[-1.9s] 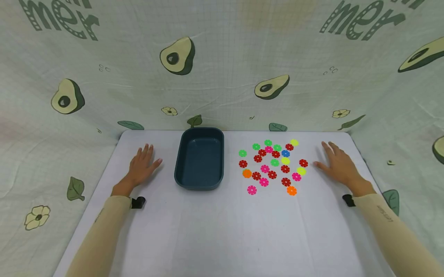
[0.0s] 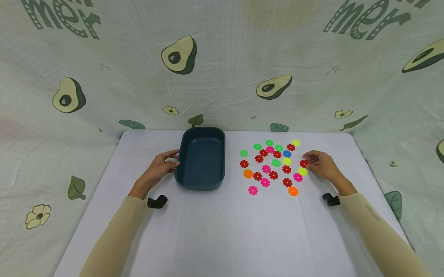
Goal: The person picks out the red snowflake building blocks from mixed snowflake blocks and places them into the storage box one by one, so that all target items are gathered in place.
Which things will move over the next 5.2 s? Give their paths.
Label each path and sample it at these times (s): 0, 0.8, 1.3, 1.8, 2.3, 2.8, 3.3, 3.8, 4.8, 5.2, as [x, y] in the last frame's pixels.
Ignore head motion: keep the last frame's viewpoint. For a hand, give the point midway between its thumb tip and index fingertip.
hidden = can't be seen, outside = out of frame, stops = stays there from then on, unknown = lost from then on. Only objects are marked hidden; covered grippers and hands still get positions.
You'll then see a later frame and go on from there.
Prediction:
red snowflake block: [304, 163] [303, 162] [287, 156] [251, 149] [217, 147] [201, 144] [196, 145] stops
right hand: [309, 163] [309, 161] [293, 153] [255, 146] [219, 144] [203, 143] [197, 143] [195, 144] [198, 142] [224, 146]

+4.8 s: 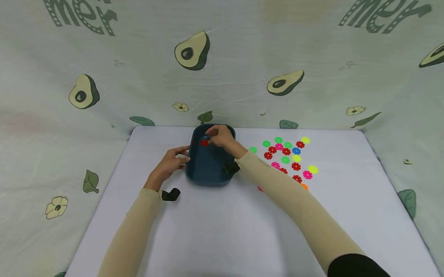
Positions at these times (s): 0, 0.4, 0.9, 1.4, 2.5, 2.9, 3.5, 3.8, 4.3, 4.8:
red snowflake block: [297, 179] [297, 179] [297, 179] [297, 179] [297, 180] [288, 174] [242, 157] [222, 154] [207, 151] [203, 151]
right hand: [208, 138] [234, 142] [279, 159] [300, 175] [298, 180] [290, 172] [244, 153] [225, 151] [208, 150] [204, 151]

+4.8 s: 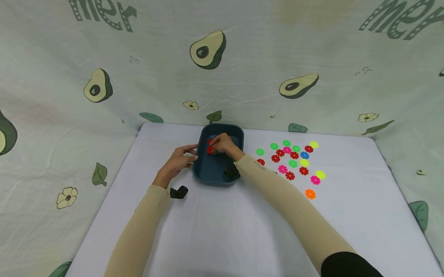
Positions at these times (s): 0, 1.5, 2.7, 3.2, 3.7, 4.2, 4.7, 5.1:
red snowflake block: [290, 175] [290, 175] [290, 175] [291, 174] [291, 176] [288, 174] [254, 160] [229, 156]
right hand: [212, 150] [250, 149] [295, 176] [293, 176] [293, 176] [291, 173] [258, 158] [230, 154]

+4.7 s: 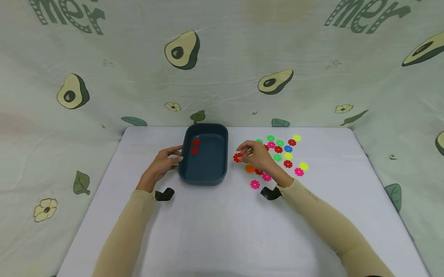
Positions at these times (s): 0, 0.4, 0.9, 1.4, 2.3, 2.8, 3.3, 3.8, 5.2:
red snowflake block: [237, 158] [212, 155] [195, 157] stops
red snowflake block: [259, 171] [259, 171] [259, 171] [259, 171] [259, 171] [259, 171] [259, 171] [259, 171] [245, 156]
right hand: [241, 156] [213, 153] [195, 155] [194, 158] [196, 156] [220, 151] [256, 159] [262, 169] [246, 156]

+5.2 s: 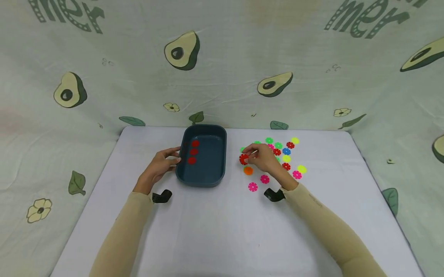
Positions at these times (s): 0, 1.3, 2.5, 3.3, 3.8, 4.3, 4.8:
red snowflake block: [244, 158] [192, 164] [190, 172] stops
right hand: [246, 158] [191, 165] [190, 168] [221, 153] [252, 153] [249, 160] [244, 162]

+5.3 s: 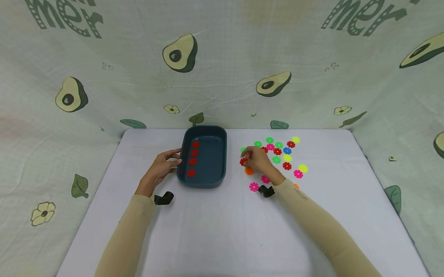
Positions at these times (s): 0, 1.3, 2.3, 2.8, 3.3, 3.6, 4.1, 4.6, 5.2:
red snowflake block: [243, 162] [203, 143] stops
right hand: [245, 161] [203, 142] [206, 143] [208, 143] [221, 138] [247, 142] [263, 153] [261, 156] [257, 156]

